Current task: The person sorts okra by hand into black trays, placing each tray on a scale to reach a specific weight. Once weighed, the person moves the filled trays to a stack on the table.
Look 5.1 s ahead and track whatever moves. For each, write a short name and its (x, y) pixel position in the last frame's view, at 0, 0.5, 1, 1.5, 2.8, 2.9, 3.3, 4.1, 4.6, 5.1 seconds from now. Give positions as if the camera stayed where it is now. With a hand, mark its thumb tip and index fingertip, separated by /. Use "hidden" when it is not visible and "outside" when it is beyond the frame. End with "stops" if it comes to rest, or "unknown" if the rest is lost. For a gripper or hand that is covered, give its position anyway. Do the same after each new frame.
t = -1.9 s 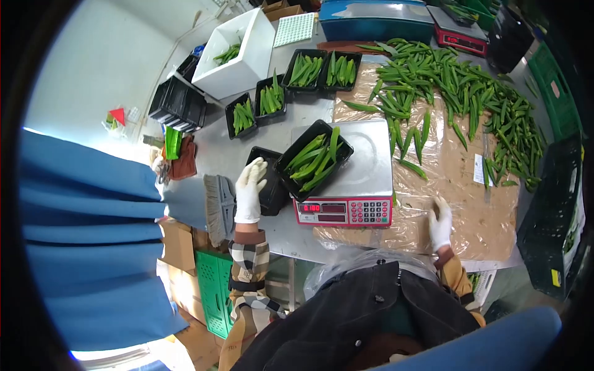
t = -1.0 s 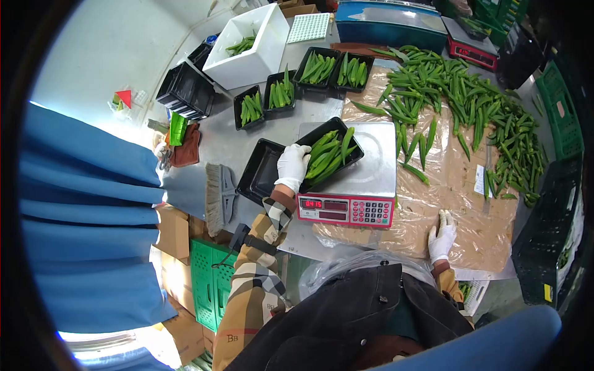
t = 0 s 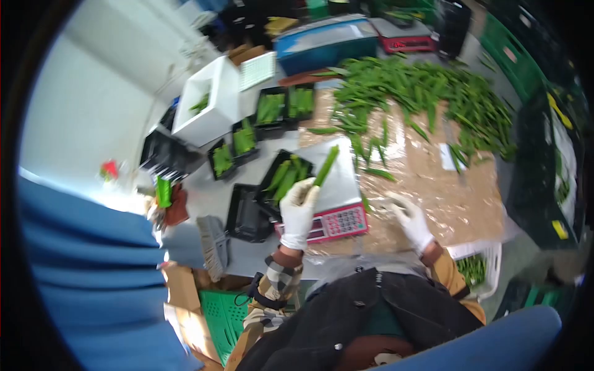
black plastic tray: (283, 183) (283, 183) (283, 183) (283, 183) (283, 183) (283, 183) (304, 183) (320, 185) (320, 185) (311, 160)
okra pod: (326, 166) (478, 248) (487, 225) (403, 221) hidden hidden hidden hidden hidden hidden
okra pod: (380, 173) (380, 173) (380, 173) (380, 173) (380, 173) (380, 173) (386, 164) (345, 183) (345, 183) (338, 163)
okra pod: (365, 201) (365, 201) (365, 201) (365, 201) (365, 201) (365, 201) (365, 201) (368, 201) (339, 159) hidden
left hand: (317, 189)/(316, 182) (378, 223)/(381, 212) (379, 230)/(381, 220) (401, 229)/(406, 221) (242, 211)/(243, 206) (259, 213)/(254, 206) (283, 210)/(267, 194) (261, 211)/(258, 203) (279, 210)/(275, 201) (283, 174)/(288, 173)
right hand: (391, 209)/(389, 197) (473, 257)/(472, 258) (485, 233)/(475, 228) (404, 241)/(395, 243) (392, 216)/(387, 212) (393, 200)/(391, 192) (391, 173)/(394, 169) (365, 204)/(368, 199) (358, 174)/(356, 161) (398, 209)/(396, 204)

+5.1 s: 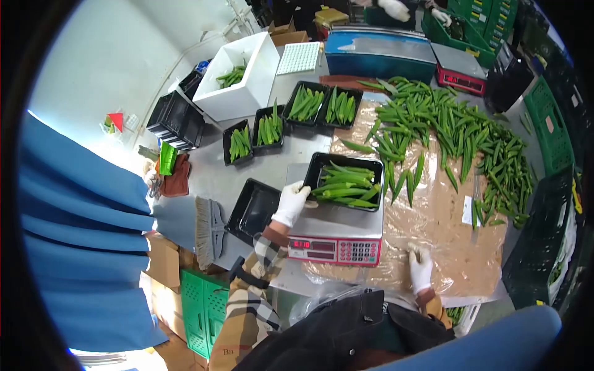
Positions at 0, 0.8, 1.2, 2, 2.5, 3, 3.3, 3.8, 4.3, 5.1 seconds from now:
black plastic tray: (343, 182) (353, 103) hidden hidden hidden hidden hidden hidden hidden hidden
black plastic tray: (254, 211) (254, 211) (264, 206) hidden hidden hidden hidden (317, 196) stops
heap of okra pods: (503, 174) (503, 174) (503, 174) (503, 174) (503, 174) (504, 166) (488, 178) (469, 214) (475, 229) (485, 246)
left hand: (309, 188)/(314, 187) (266, 177)/(256, 167) (290, 220)/(288, 216) unknown

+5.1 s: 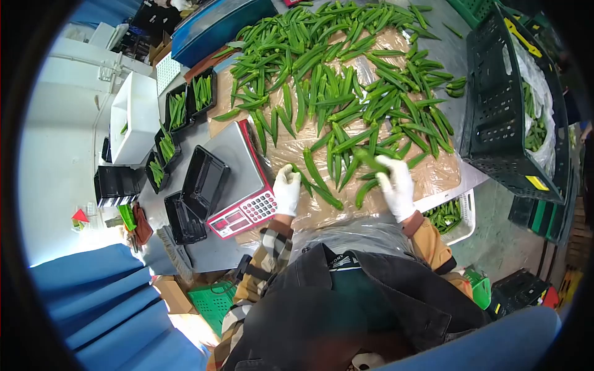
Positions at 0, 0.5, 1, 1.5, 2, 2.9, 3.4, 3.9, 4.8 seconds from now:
bunch of okra pods: (371, 161) (421, 187) (414, 160) (380, 169) (407, 159) (375, 183) (329, 191) (223, 182) (203, 181)
bunch of okra pods: hidden (308, 155) (352, 160) (343, 175) (326, 152) (300, 167) (299, 195) (196, 192) hidden
left hand: (298, 173)/(292, 166) (312, 163)/(305, 166) (372, 187)/(359, 152) (350, 192)/(355, 172) (329, 160)/(320, 144) (311, 177)/(296, 167) (302, 195)/(310, 177) (191, 175)/(209, 170) (176, 222)/(174, 216)
right hand: (380, 176)/(382, 158) (410, 198)/(417, 188) (419, 170)/(421, 149) (383, 183)/(379, 154) (414, 168)/(412, 152) (373, 189)/(365, 179) (335, 191)/(320, 187) (204, 178)/(200, 177) (341, 195)/(337, 197)

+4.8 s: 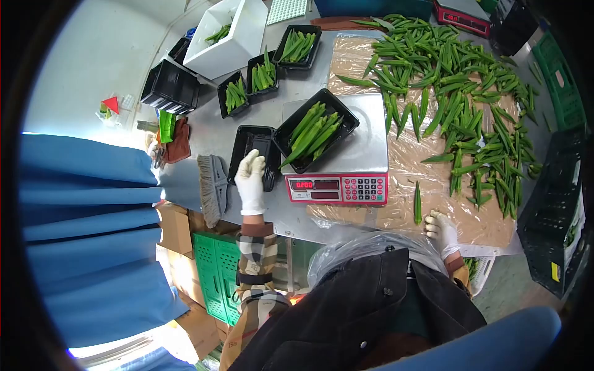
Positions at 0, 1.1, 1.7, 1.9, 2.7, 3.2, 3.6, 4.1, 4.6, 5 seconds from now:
black plastic tray: (316, 131) (316, 131) (338, 52) (341, 47) (341, 47) (341, 47) hidden hidden hidden hidden
black plastic tray: (254, 154) (254, 154) (254, 154) (254, 154) (255, 156) (330, 142) (336, 137) stops
bunch of okra pods: (314, 133) (314, 133) (339, 53) (341, 47) (341, 47) (341, 47) hidden hidden hidden hidden
bunch of okra pods: hidden (449, 214) (436, 208) (428, 208) (432, 211) (507, 193) (502, 180) (506, 185) (485, 188) (488, 209)
bunch of okra pods: hidden hidden hidden hidden hidden hidden hidden (492, 144) (481, 195) (474, 205)
left hand: (259, 159)/(257, 152) (277, 155)/(265, 144) (326, 65)/(328, 68) (330, 60)/(325, 55) (253, 167)/(256, 168) (332, 175)/(333, 165) (474, 173)/(483, 145) (462, 155)/(470, 136) (445, 197)/(454, 187) (442, 203)/(449, 197)
right hand: (439, 213)/(432, 213) (436, 210)/(432, 207) (430, 207)/(434, 195) (428, 209)/(434, 195) (432, 214)/(430, 209) (503, 197)/(509, 194) (497, 186)/(510, 175) (501, 193)/(520, 183) (483, 191)/(491, 181) (495, 198)/(486, 192)

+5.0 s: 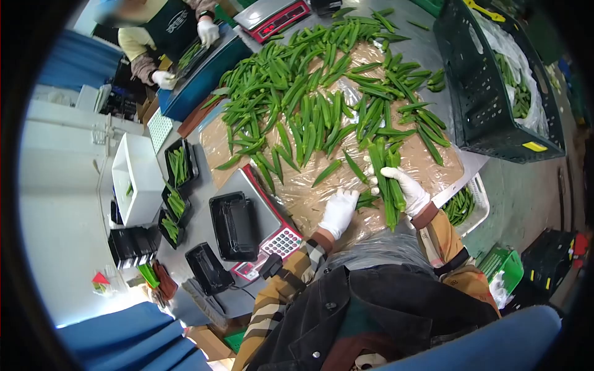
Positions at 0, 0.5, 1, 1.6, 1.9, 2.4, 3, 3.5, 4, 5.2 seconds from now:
bunch of okra pods: (388, 184) (276, 209) (233, 224) stops
bunch of okra pods: (362, 199) (219, 236) (200, 244) stops
okra pod: hidden hidden (212, 208) (212, 208) (211, 208) (248, 234) (323, 208) (311, 220) (307, 228) hidden
left hand: (351, 206)/(353, 197) (229, 232)/(219, 218) (195, 254)/(190, 243) (200, 261)/(195, 255) (211, 210)/(202, 210) (252, 238)/(244, 225) (203, 274)/(200, 269) (228, 225)/(221, 225) (293, 243)/(269, 220) (285, 263)/(269, 248)
right hand: (383, 171)/(372, 172) (258, 208)/(256, 207) (265, 196)/(265, 192) (362, 201)/(357, 197) (350, 205)/(345, 201) (291, 227)/(284, 217) (323, 225)/(316, 216) (315, 237)/(308, 232) (310, 238)/(304, 235) (272, 244)/(269, 244)

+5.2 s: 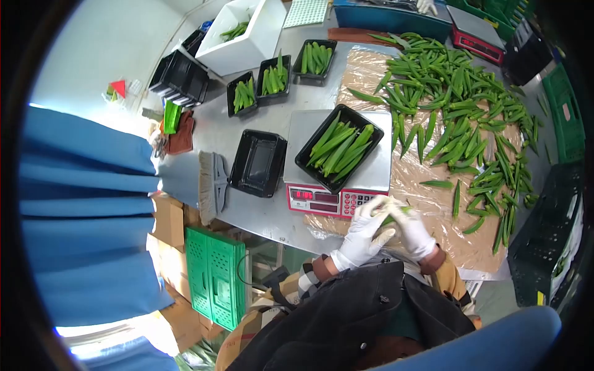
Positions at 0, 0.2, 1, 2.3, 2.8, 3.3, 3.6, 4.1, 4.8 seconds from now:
black plastic tray: (340, 148) (340, 148) (320, 62) (326, 59) (326, 59) (326, 59) (326, 59) (326, 59) hidden
black plastic tray: (258, 163) (258, 163) (258, 163) (327, 142) (337, 144) stops
bunch of okra pods: (349, 151) (349, 151) (326, 64) hidden hidden hidden hidden hidden hidden
bunch of okra pods: (329, 140) (329, 140) (314, 58) hidden hidden hidden hidden hidden hidden
left hand: (392, 232)/(393, 208) (340, 198)/(337, 189) (296, 79)/(295, 78) (333, 174)/(334, 166) (348, 165)/(350, 148) (355, 167)/(357, 157) (386, 160)/(390, 150) (432, 145)/(436, 133) (448, 159)/(451, 151)
right hand: (391, 205)/(381, 201) (429, 217)/(418, 217) (443, 211)/(432, 210) (493, 215)/(497, 210) (501, 250)/(505, 243) (505, 204)/(510, 198) (507, 204)/(507, 201) (507, 282)/(512, 276) (469, 142)/(476, 141)

